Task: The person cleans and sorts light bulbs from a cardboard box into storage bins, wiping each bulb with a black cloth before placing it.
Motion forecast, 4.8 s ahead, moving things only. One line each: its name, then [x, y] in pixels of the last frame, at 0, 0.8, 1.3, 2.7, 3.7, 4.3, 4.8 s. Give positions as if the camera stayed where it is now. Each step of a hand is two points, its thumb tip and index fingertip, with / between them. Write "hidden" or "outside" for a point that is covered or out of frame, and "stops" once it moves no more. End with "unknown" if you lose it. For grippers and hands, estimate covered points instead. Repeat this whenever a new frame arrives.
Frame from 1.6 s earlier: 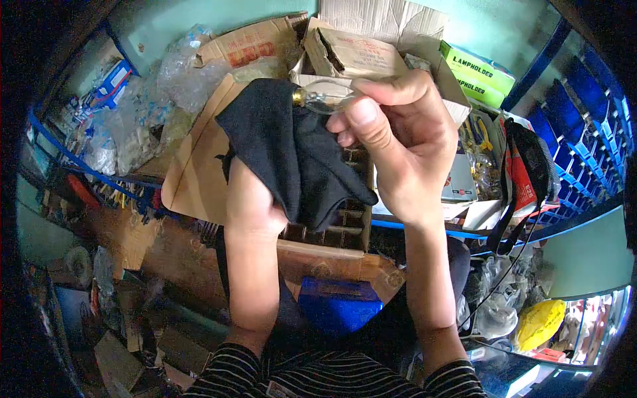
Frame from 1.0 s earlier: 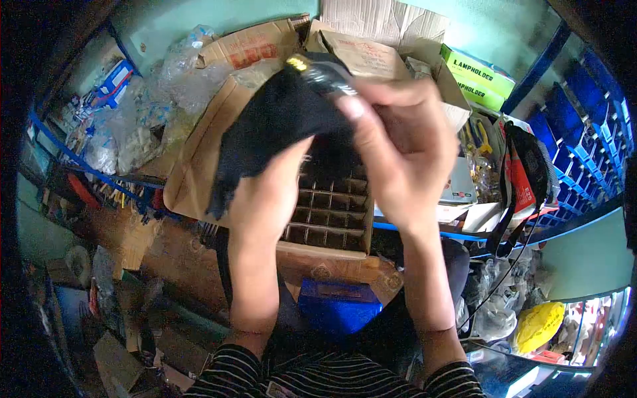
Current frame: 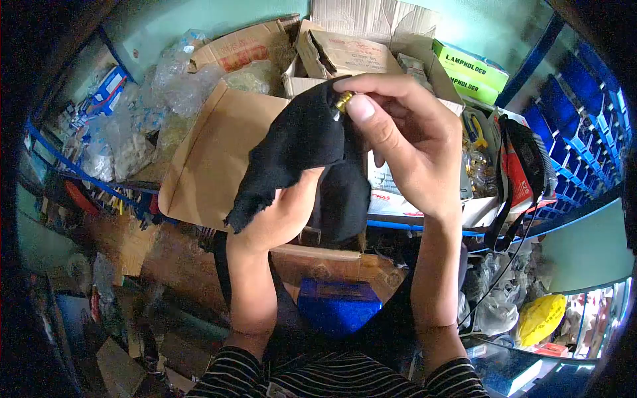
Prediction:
black cloth: [304, 147] [289, 152] [304, 132] [219, 143] [275, 149] [254, 119] [294, 148]
small clear bulb with brass base: [339, 107] [354, 119] hidden hidden hidden hidden hidden
small clear bulb with brass base: hidden hidden hidden [290, 165] [323, 126] [246, 83] [333, 117]
left hand: [316, 161]/[329, 129] [297, 151]/[305, 140] [292, 155]/[293, 144] [222, 143]/[218, 132] [272, 145]/[281, 130] [265, 112]/[281, 115] [313, 141]/[317, 122]
right hand: [350, 109]/[344, 88] [378, 120]/[372, 106] [481, 134]/[484, 130] [312, 157]/[309, 147] [342, 129]/[348, 117] [355, 97]/[351, 78] [356, 119]/[353, 103]

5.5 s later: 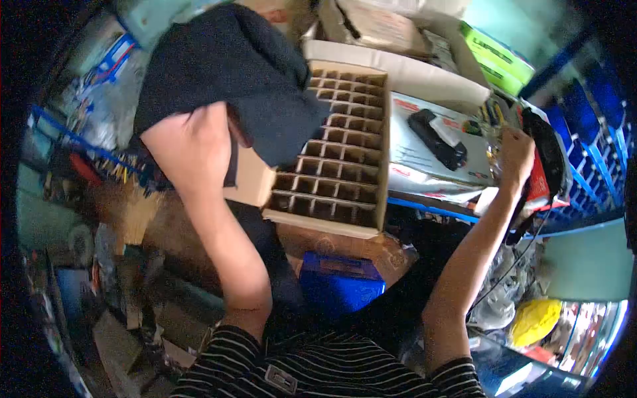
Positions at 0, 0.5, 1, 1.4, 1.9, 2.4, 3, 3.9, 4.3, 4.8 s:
black cloth: [231, 80] [175, 103] [199, 96] [208, 92] [242, 101] [306, 102] [303, 72] [503, 92] [518, 128] [522, 120]
small clear bulb with brass base: hidden hidden hidden hidden [333, 115] [367, 85] [356, 63] hidden hidden hidden
left hand: [211, 98]/[206, 86] [172, 82]/[163, 64] [203, 74]/[197, 62] [211, 74]/[205, 62] [260, 99]/[250, 77] [323, 108]/[331, 87] [330, 66]/[326, 48] [486, 69]/[499, 58] [505, 102]/[502, 86] [528, 95]/[527, 94]
right hand: [505, 124]/[508, 128] [288, 202]/[282, 190] [284, 206]/[279, 198] [286, 215]/[281, 202] [353, 98]/[350, 89] [375, 76]/[395, 71] [352, 81]/[385, 77] [546, 101]/[541, 87] [535, 111]/[528, 103] [553, 115]/[545, 111]

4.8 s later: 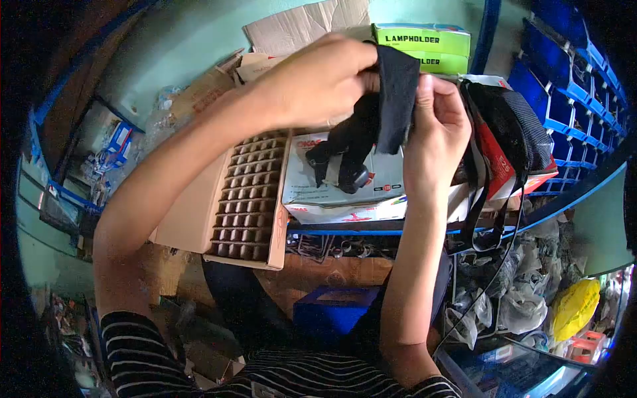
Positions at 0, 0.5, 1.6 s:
black cloth: [383, 109] [344, 78] [251, 93]
left hand: [366, 79]/[376, 76] [323, 39]/[336, 34] [208, 257]/[221, 241]
right hand: [421, 77]/[414, 78] [387, 73]/[383, 72] [307, 83]/[346, 43]

